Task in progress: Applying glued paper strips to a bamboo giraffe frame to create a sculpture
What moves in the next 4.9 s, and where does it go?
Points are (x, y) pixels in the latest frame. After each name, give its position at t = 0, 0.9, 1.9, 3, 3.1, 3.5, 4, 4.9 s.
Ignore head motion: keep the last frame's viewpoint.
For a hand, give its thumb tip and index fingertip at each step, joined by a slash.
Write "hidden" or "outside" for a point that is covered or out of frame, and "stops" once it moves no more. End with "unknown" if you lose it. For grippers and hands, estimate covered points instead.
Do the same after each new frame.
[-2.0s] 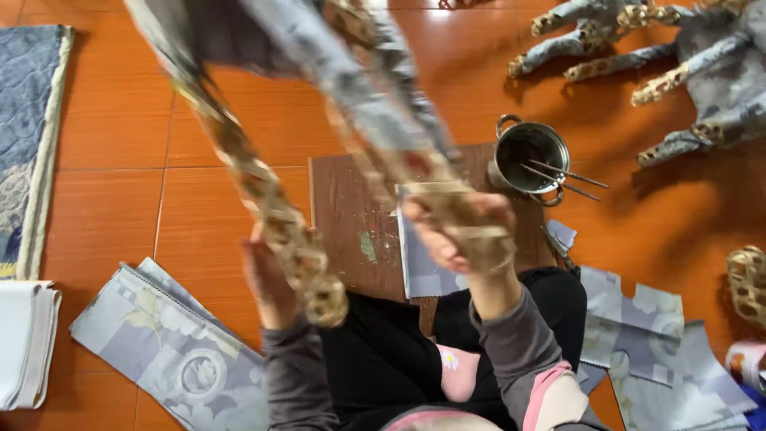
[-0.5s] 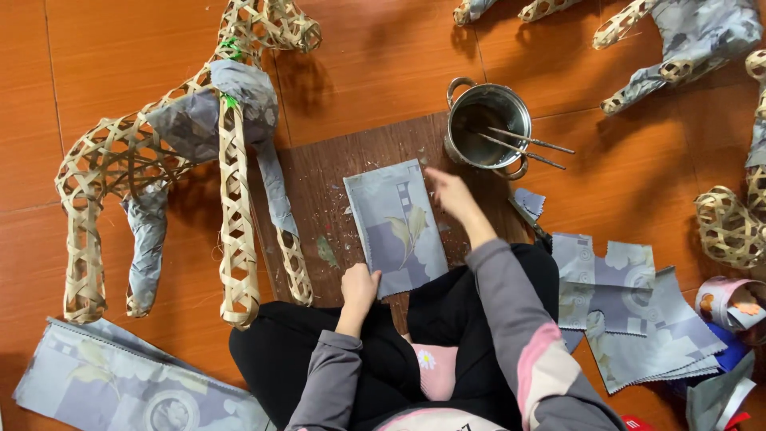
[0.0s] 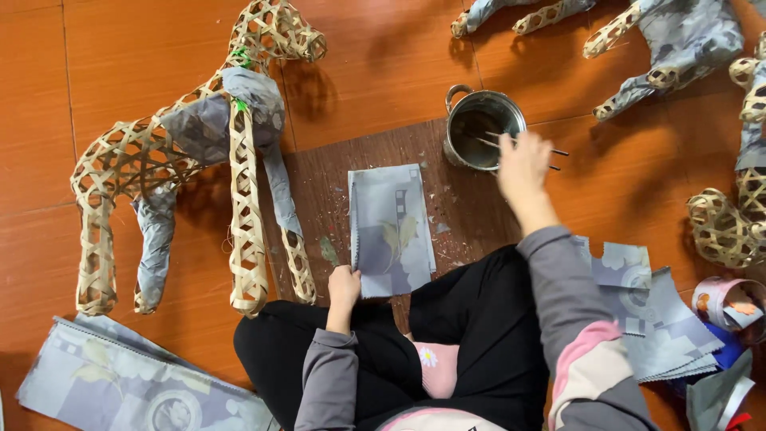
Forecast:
pair of glue applicator sticks: (522, 147) (468, 163) (370, 200) (427, 259) (410, 224) (427, 256) (401, 206) (425, 236)
grey patterned paper sheet: (391, 230) (385, 223) (383, 210) (383, 208) (382, 208) (389, 209) (384, 213) (393, 220)
left hand: (357, 271)/(354, 275) (338, 245)/(337, 244) (354, 241)/(356, 242) (366, 248)/(362, 244) (366, 248)/(361, 245) (369, 248)/(362, 246) (368, 249)/(363, 247) (361, 253)/(360, 249)
right hand: (504, 149)/(501, 143) (467, 202)/(460, 193) (395, 239)/(382, 213) (445, 310)/(439, 278) (428, 282)/(423, 252) (447, 306)/(441, 273) (430, 253)/(425, 223) (436, 281)/(440, 258)

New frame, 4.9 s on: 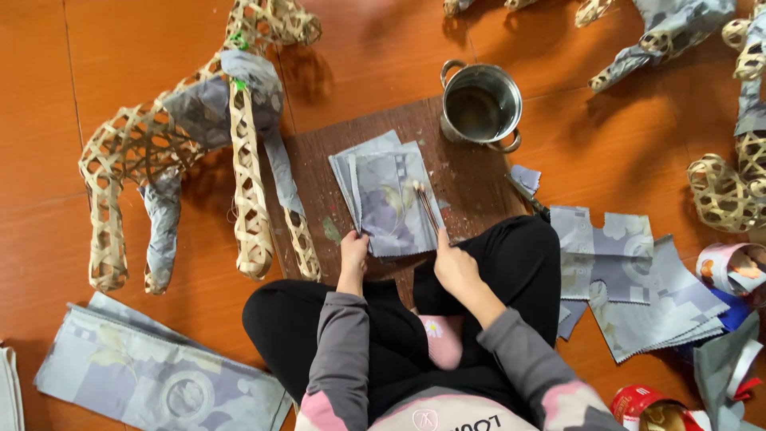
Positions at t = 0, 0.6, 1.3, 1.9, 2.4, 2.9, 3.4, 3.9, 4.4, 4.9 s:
woven bamboo giraffe frame: (189, 122) (189, 122) (189, 122) (233, 136) (251, 154) (264, 161) (265, 160) (260, 162) (256, 164) (248, 161)
pair of glue applicator sticks: (429, 211) (480, 139) (496, 142) stops
grey patterned paper sheet: (396, 201) (403, 196) (376, 192) (433, 258) (322, 181) (313, 176) (313, 175) (312, 173) (317, 179) (319, 167)
left hand: (367, 234)/(366, 231) (374, 227)/(360, 223) (368, 217)/(367, 220) (309, 175)/(305, 168) (218, 189)/(261, 181) (264, 189)/(264, 189) (286, 198)/(285, 200) (284, 188)/(268, 178) (319, 135)/(297, 128) (314, 131)/(287, 111)
right hand: (441, 254)/(444, 232) (489, 147)/(474, 151) (410, 213)/(395, 208) (428, 201)/(417, 203) (293, 92)/(315, 107) (279, 91)/(303, 105) (288, 124)/(304, 119) (284, 145)/(305, 104) (336, 148)/(335, 135) (344, 168)/(329, 161)

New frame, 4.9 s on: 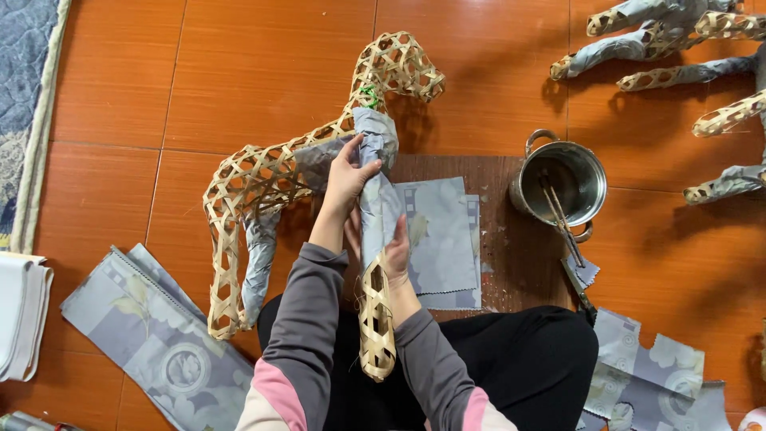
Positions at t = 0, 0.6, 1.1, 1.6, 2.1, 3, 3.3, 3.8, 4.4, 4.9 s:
woven bamboo giraffe frame: (311, 164) (311, 171) (314, 168) (324, 95) (331, 122) stops
pair of glue applicator sticks: (563, 223) (563, 223) (563, 223) (563, 223) (570, 214) (548, 243) (481, 250) (414, 259) (439, 298) (413, 231)
grey patterned paper sheet: (378, 198) (374, 181) (379, 187) (392, 72) (426, 55) stops
grey patterned paper sheet: (433, 236) (433, 236) (433, 236) (433, 236) (443, 248) (452, 256) (439, 249) (435, 244) (438, 247) (442, 243)
left hand: (385, 163)/(364, 135) (360, 207)/(366, 206) (357, 189)/(388, 200) (402, 254)/(394, 256) (394, 269)/(392, 263) (405, 271)/(402, 264) (401, 267)/(405, 265) (406, 264)/(408, 265) (408, 269)/(409, 267) (410, 271)/(411, 270)
right hand: (402, 209)/(391, 203) (357, 212)/(365, 180) (380, 327)/(392, 279) (465, 149)/(416, 145) (572, 230)/(573, 209) (533, 273)/(534, 260) (502, 295)/(498, 275) (432, 303)/(430, 271) (460, 356)/(459, 321) (434, 271)/(430, 241)

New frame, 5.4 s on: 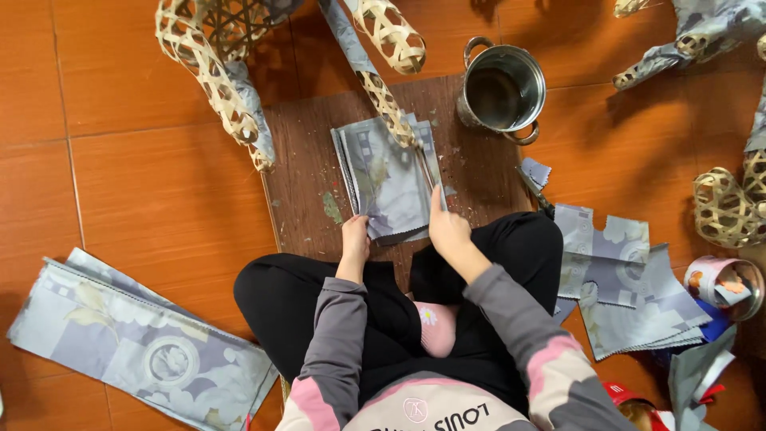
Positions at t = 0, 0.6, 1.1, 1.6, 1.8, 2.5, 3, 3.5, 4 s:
woven bamboo giraffe frame: (239, 26) (239, 26) (239, 26) (239, 26) outside (284, 97) (272, 77) (283, 86) (294, 110)
pair of glue applicator sticks: (427, 174) (471, 198) (515, 129) (515, 129) (515, 129) hidden hidden hidden hidden
grey patterned paper sheet: (385, 177) (390, 177) (393, 181) (390, 195) (413, 249) (341, 232) (324, 217) (327, 234) (325, 230)
left hand: (368, 216)/(369, 215) (367, 214)/(368, 213) (381, 211)/(380, 221) (214, 122)/(240, 120) (248, 105)/(262, 110) (286, 200)/(290, 199) (265, 176)/(244, 160) (276, 177)/(273, 154) (258, 178)/(239, 160)
right hand: (441, 220)/(439, 190) (494, 232)/(496, 226) (451, 178)/(451, 142) (446, 215)/(438, 210) (456, 265)/(448, 266) (285, 167)/(264, 161) (273, 146)/(256, 101) (276, 186)/(276, 164) (284, 166)/(299, 150)

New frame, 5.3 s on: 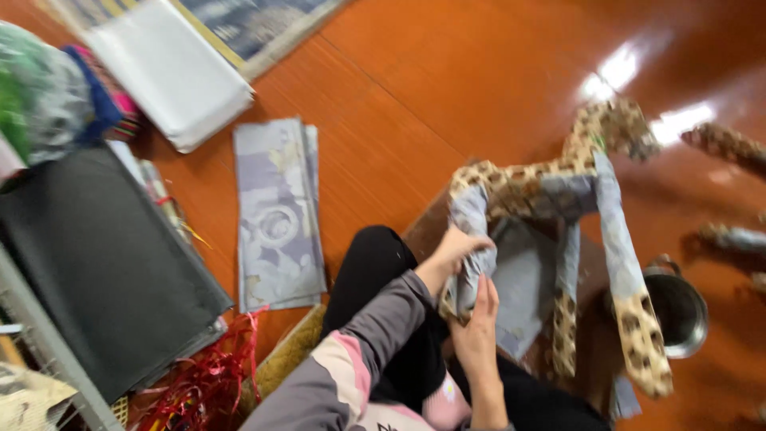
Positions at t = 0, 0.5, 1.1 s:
woven bamboo giraffe frame: (545, 194) (550, 183) (566, 178)
grey patterned paper sheet: (472, 245) (474, 250) (488, 223)
left hand: (493, 244)/(477, 223) (494, 253)/(482, 244) (498, 227)/(502, 242)
right hand: (454, 316)/(486, 278) (493, 252)/(502, 249) (488, 253)/(498, 232)

